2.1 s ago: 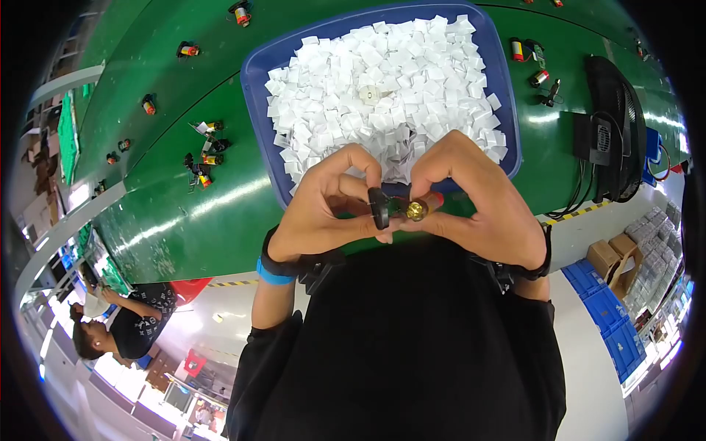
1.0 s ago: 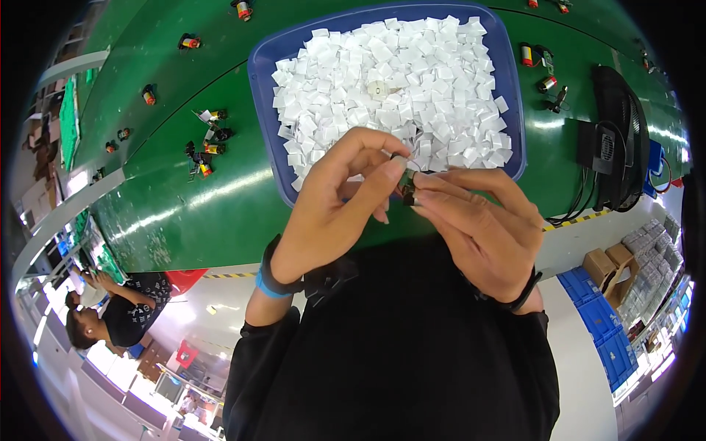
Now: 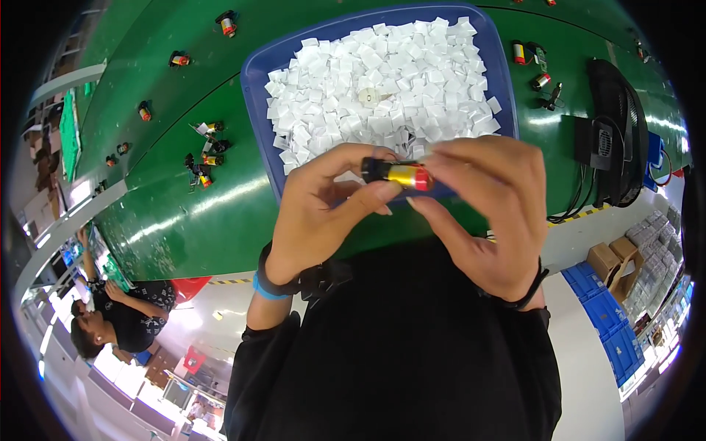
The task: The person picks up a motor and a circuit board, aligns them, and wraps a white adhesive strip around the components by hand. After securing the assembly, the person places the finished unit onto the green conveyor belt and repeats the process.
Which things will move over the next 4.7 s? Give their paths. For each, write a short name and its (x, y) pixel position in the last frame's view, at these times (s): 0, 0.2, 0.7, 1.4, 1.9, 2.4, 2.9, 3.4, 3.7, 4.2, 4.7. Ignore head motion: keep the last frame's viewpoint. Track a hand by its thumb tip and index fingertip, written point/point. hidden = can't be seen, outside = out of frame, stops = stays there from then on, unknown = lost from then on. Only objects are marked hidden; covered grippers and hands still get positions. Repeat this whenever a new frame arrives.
yellow-red motor with circuit board: (397, 173) (394, 175) (390, 177) (393, 178) (392, 184) (323, 106) (263, 48) (222, 14) stops
yellow-red motor with circuit board: hidden hidden hidden hidden outside outside outside (359, 183) (305, 174) (321, 152) (338, 155)
left hand: (390, 191)/(391, 158) (388, 188)/(384, 156) (392, 197)/(383, 158) (390, 194)/(388, 161) (402, 187)/(405, 169) outside outside (349, 194)/(352, 194) (296, 195)/(303, 197) (289, 197)/(297, 196) (334, 172)/(337, 161)
right hand: (428, 181)/(442, 164) (423, 211)/(435, 184) (418, 183)/(411, 175) (415, 186)/(411, 172) (412, 200)/(412, 164) (468, 191)/(477, 157) (475, 182)/(477, 156) (385, 204)/(383, 185) (326, 199)/(324, 175) (339, 171)/(339, 157) (365, 187)/(371, 173)

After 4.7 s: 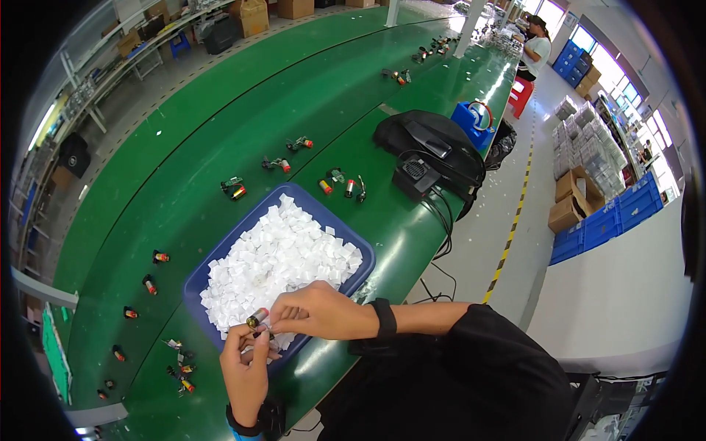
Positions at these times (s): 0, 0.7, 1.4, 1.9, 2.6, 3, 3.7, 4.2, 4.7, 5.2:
yellow-red motor with circuit board: (258, 322) (251, 314) (273, 313) (261, 323) (259, 319) (254, 317) (260, 316) (271, 291) (282, 298) (244, 268)
left hand: (260, 332)/(261, 327) (244, 318)/(246, 315) (281, 333)/(271, 313) (274, 333)/(268, 308) (282, 330)/(275, 307) (280, 326)/(270, 307) (280, 325)/(265, 305) (282, 308)/(268, 286) (277, 316)/(276, 292) (245, 274)/(242, 261)
right hand: (279, 328)/(280, 320) (268, 282)/(271, 269) (291, 317)/(274, 303) (292, 327)/(282, 318) (290, 311)/(279, 309) (282, 314)/(273, 306) (284, 315)/(282, 311) (287, 290)/(280, 297) (288, 294)/(276, 292) (286, 283)/(274, 286)

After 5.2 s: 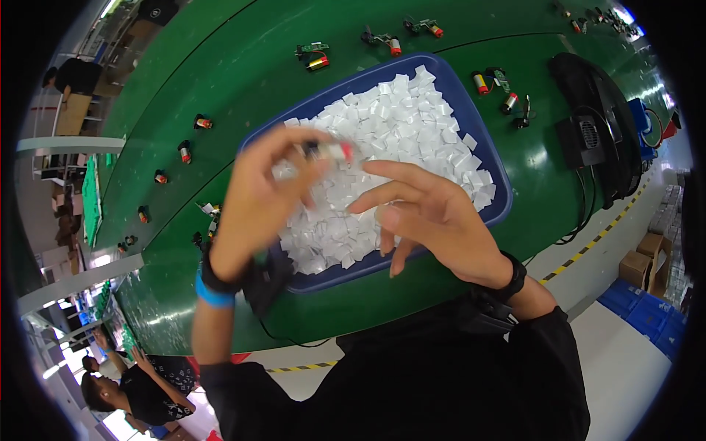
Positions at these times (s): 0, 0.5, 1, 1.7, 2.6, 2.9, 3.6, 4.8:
yellow-red motor with circuit board: (328, 151) (274, 132) (225, 117) stops
yellow-red motor with circuit board: (314, 57) (314, 59) (333, 240) (358, 233) (348, 255) (361, 259) (328, 256) (314, 249)
left hand: (326, 158)/(328, 136) (312, 54)/(298, 53) (352, 253)/(345, 221) (353, 248)/(357, 225) (351, 259)/(349, 220) (358, 271)/(355, 225) (347, 254)/(351, 224) (340, 262)/(331, 225)
right hand: (387, 202)/(364, 194) (400, 258)/(389, 242) (378, 235)/(367, 221) (399, 251)/(384, 249) (373, 235)/(357, 223) (375, 236)/(372, 226) (383, 265)/(373, 259) (367, 265)/(364, 236)

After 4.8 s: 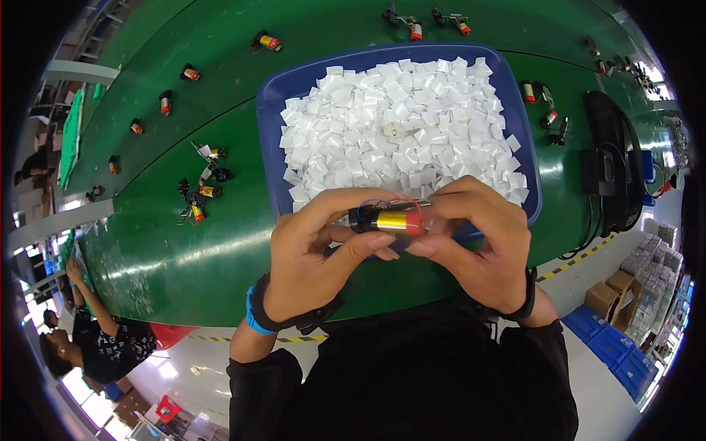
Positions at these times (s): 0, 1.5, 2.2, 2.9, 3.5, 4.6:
yellow-red motor with circuit board: (388, 218) (354, 193) (323, 95) (301, 31) stops
yellow-red motor with circuit board: (408, 25) (408, 25) (394, 28) (408, 175) (401, 192) (412, 205)
left hand: (385, 238)/(384, 192) (325, 181)/(346, 171) (365, 22)/(368, 4) (377, 216)/(379, 207) (393, 209)/(392, 193) (387, 227)/(394, 202)
right hand: (414, 245)/(421, 213) (422, 263)/(455, 248) (482, 259)/(495, 243) (416, 206)/(423, 179) (413, 219)/(423, 205) (429, 220)/(426, 195)

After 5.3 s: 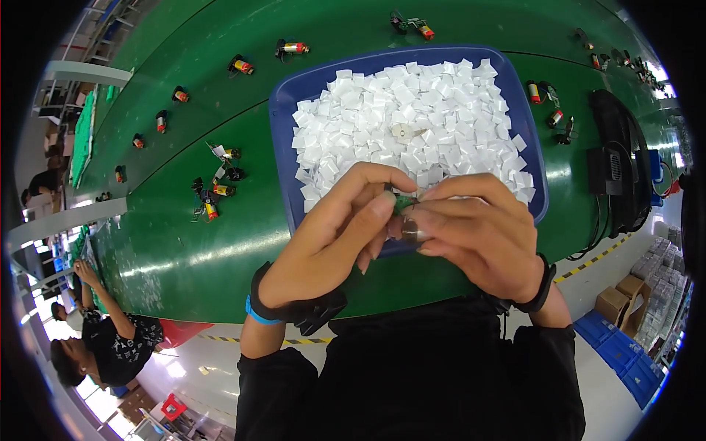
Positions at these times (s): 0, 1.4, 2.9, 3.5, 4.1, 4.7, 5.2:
yellow-red motor with circuit board: (405, 214) (393, 202) (403, 216) (302, 20) (301, 24) (300, 31) (300, 31)
yellow-red motor with circuit board: (416, 26) (416, 26) (416, 26) (416, 26) (369, 33) (411, 184) (409, 197)
left hand: (390, 205)/(407, 182) (397, 229)/(404, 199) (401, 232)/(411, 218) (302, 19)/(286, 36) (343, 35)/(338, 27) (406, 213)/(403, 200) (414, 217)/(409, 203)
right hand: (421, 247)/(422, 220) (423, 222)/(421, 194) (420, 243)/(415, 211) (446, 239)/(466, 176) (434, 243)/(438, 214) (440, 215)/(438, 198) (445, 217)/(446, 204)

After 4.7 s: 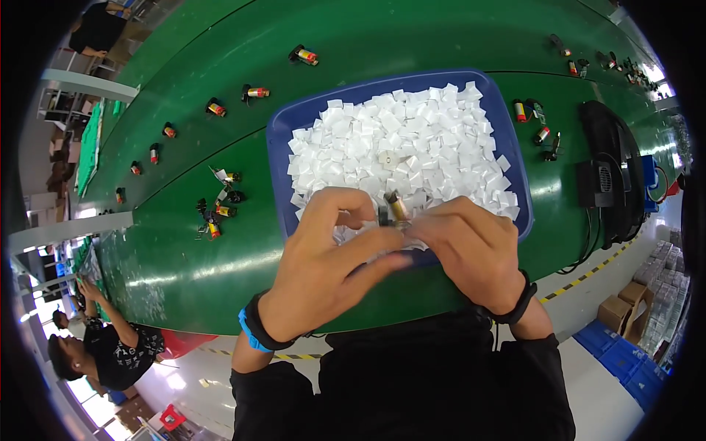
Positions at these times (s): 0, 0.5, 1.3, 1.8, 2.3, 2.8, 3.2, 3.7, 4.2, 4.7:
yellow-red motor with circuit board: (394, 211) (393, 221) (398, 238) (395, 261) (394, 236) (394, 237) (381, 226) (383, 242) (388, 249) (400, 241)
left hand: (386, 239)/(382, 227) (396, 241)/(393, 227) (384, 248)/(388, 225) (385, 271)/(396, 231) (384, 249)/(405, 217) (387, 256)/(400, 220) (375, 245)/(382, 208) (383, 256)/(382, 217) (388, 260)/(387, 225) (396, 246)/(402, 230)
right hand: (421, 239)/(418, 224) (427, 240)/(427, 228) (414, 247)/(412, 222) (411, 278)/(408, 255) (421, 253)/(415, 243) (417, 244)/(410, 233) (413, 250)/(426, 231) (402, 259)/(410, 240) (404, 262)/(412, 247) (412, 264)/(413, 237)

